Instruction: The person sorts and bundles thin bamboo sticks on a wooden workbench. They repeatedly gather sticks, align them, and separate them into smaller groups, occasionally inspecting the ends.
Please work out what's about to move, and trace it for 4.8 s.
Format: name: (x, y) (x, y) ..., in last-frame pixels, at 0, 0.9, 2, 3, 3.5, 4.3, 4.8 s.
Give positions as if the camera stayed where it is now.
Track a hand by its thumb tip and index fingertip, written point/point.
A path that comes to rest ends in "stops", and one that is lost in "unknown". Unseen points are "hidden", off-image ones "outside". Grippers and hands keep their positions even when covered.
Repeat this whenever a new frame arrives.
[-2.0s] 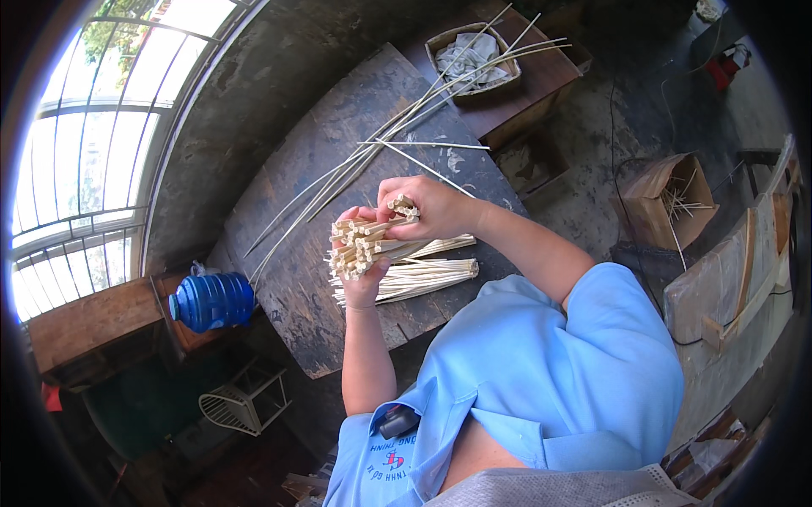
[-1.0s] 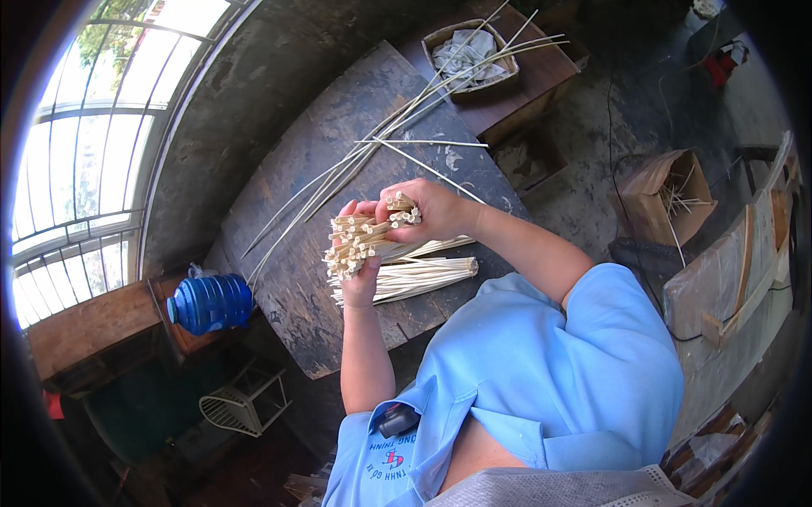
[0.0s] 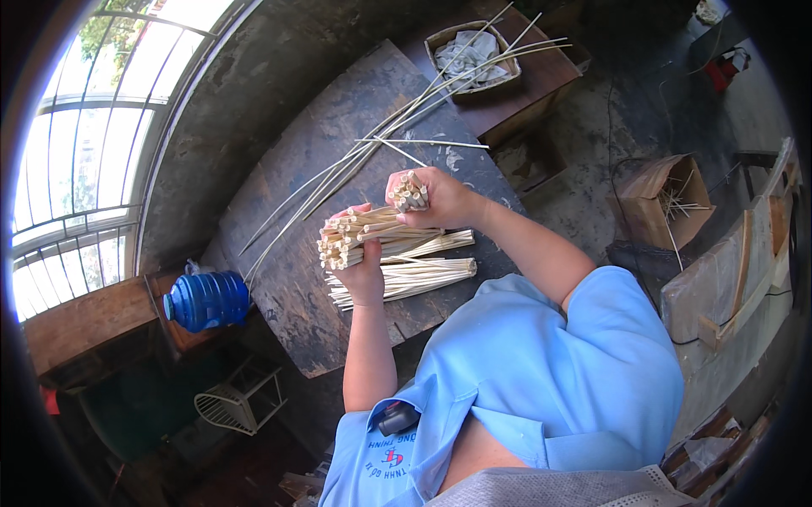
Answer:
left hand: (374, 230)/(348, 213) (378, 222)/(359, 204) (378, 222)/(363, 206) (378, 214)/(361, 204) (385, 214)/(366, 205) stops
right hand: (397, 218)/(404, 209) (399, 216)/(398, 200) (388, 221)/(386, 205) (382, 221)/(384, 208) (391, 214)/(392, 199) (401, 196)/(402, 182) (393, 212)/(385, 196)

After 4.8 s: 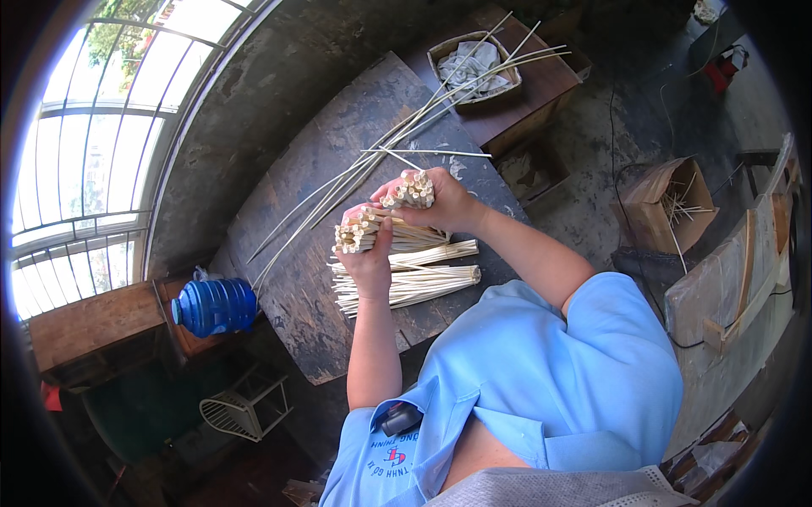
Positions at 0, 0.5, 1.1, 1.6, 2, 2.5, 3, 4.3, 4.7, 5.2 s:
right hand: (396, 218)/(388, 203) (395, 208)/(395, 190) (391, 228)/(379, 194) (388, 228)/(376, 195) (399, 214)/(391, 186) (388, 230)/(381, 202) (402, 205)/(397, 184) (390, 225)/(383, 189) (393, 212)/(396, 185) (396, 214)/(391, 189)

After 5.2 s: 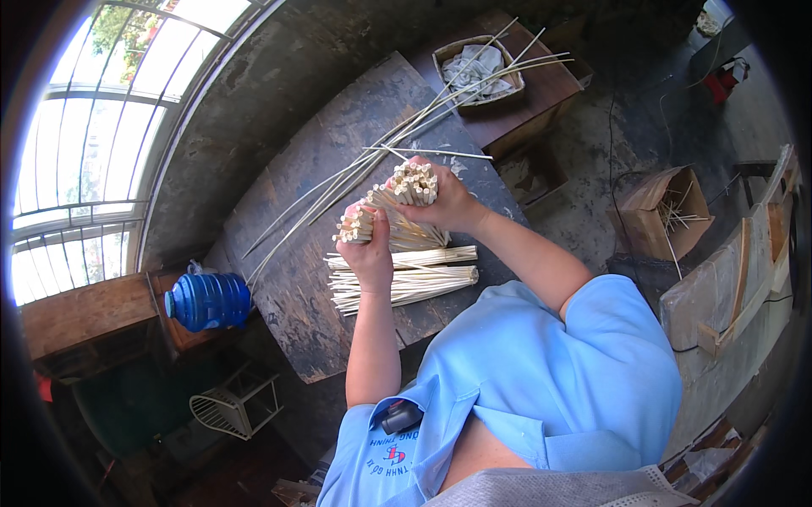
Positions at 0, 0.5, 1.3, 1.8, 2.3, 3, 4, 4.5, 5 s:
large bundle of bamboo sticks: (405, 213) (410, 213) (412, 207) (417, 207) (413, 207) (408, 204) (419, 203) (422, 202) (407, 207)
left hand: (382, 211)/(377, 210) (386, 206)/(378, 201) (400, 205)/(382, 184) (384, 207)/(380, 199) (382, 207)/(378, 197) (386, 204)/(385, 197) (384, 207)/(375, 201) (384, 208)/(379, 202) (389, 213)/(385, 204)
right hand: (400, 209)/(396, 183) (402, 204)/(405, 179) (402, 201)/(401, 175) (406, 201)/(403, 177) (402, 209)/(402, 181) (395, 211)/(394, 178) (405, 197)/(407, 170) (408, 195)/(412, 171) (396, 222)/(388, 172)

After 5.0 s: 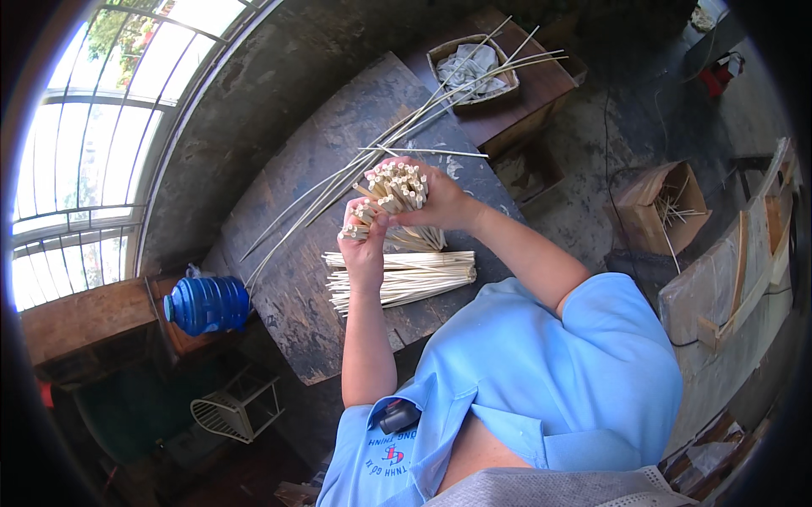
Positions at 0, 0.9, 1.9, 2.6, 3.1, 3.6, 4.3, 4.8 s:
large bundle of bamboo sticks: (402, 205) (403, 208) (415, 206) (417, 212) (420, 212) (419, 217) (420, 221) (422, 227)
left hand: (384, 213)/(380, 203) (393, 227)/(386, 212) (388, 214)/(383, 212) (400, 214)/(397, 206) stops
right hand: (391, 221)/(382, 171) (389, 220)/(384, 182) (406, 224)/(396, 156) (401, 204)/(373, 187) (403, 196)/(396, 188) (395, 209)/(390, 198) (384, 220)/(380, 207) (377, 229)/(372, 211)

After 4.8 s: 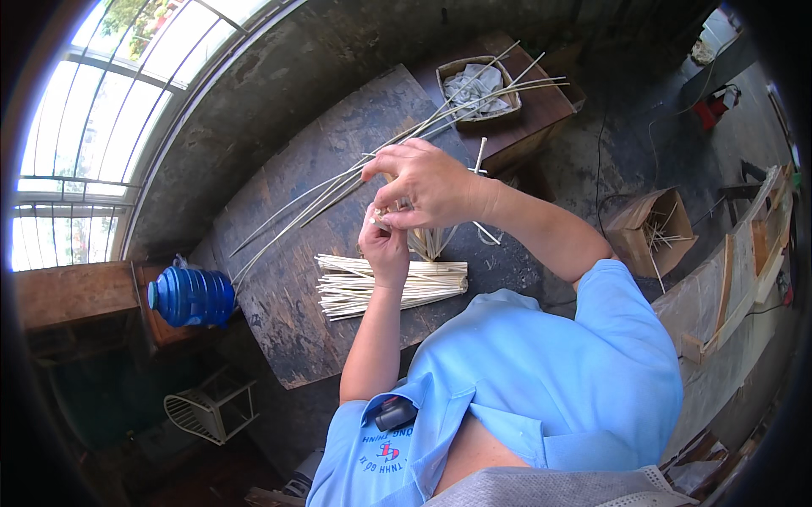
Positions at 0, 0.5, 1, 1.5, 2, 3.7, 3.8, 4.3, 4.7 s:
large bundle of bamboo sticks: (424, 232) (429, 219) (480, 207) (452, 220) stops
fanned bundle of bamboo sticks: (403, 289) (403, 289) (403, 289) (386, 293) (369, 304) (379, 317) (378, 318) (385, 314) (385, 314)
pair of thin bamboo sticks: hidden hidden hidden hidden (371, 286) (374, 288) (375, 282) (331, 244) (396, 271)
left hand: (402, 211)/(400, 207) (415, 211)/(408, 199) (370, 252)/(373, 249) (418, 294)/(412, 285) (415, 316)/(411, 300) (413, 324)/(404, 310) (413, 322)/(404, 310) (412, 316)/(402, 304) (394, 279)/(391, 268)
right hand: (388, 223)/(384, 206) (430, 204)/(403, 169) (532, 169)/(534, 161) (452, 265)/(451, 263) (431, 303)/(422, 296) (418, 309)/(420, 301) (419, 303)/(420, 294) (348, 266)/(359, 271) (435, 284)/(446, 282)

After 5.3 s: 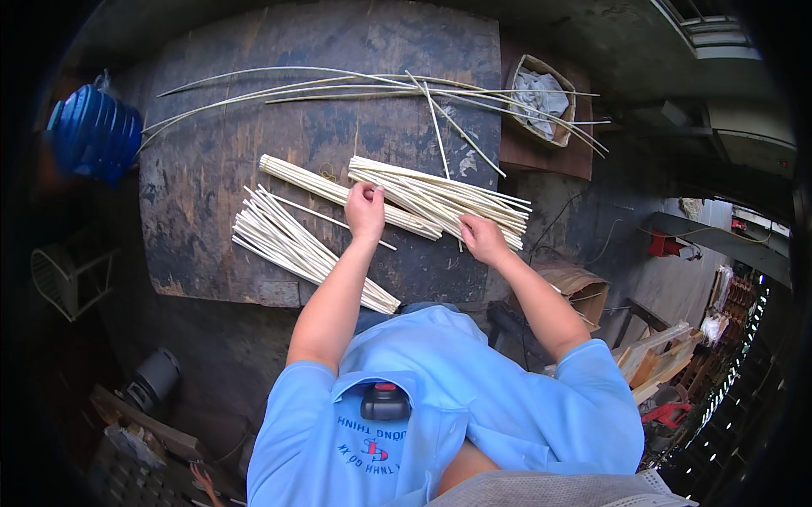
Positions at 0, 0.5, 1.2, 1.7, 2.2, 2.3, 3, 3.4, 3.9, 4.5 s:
large bundle of bamboo sticks: (440, 199) (440, 199) (435, 201) (432, 198) (437, 194) (441, 194) (516, 315) (492, 323) (499, 321) (451, 294)
left hand: (382, 185)/(375, 187) (369, 177)/(365, 179) (370, 181)/(364, 180) (372, 183)/(367, 184) (372, 176)/(361, 177) (374, 172)/(354, 176) (461, 278)/(503, 290) (433, 265)/(465, 272) (435, 267)/(464, 270) (441, 270)/(436, 256)
right hand: (459, 226)/(455, 218) (455, 215)/(451, 208) (443, 202)/(443, 210) (418, 193)/(425, 187) (409, 210)/(413, 170) (409, 209)/(414, 175) (465, 308)/(474, 310) (441, 306)/(463, 311) (439, 310)/(460, 311) (444, 331)/(453, 272)

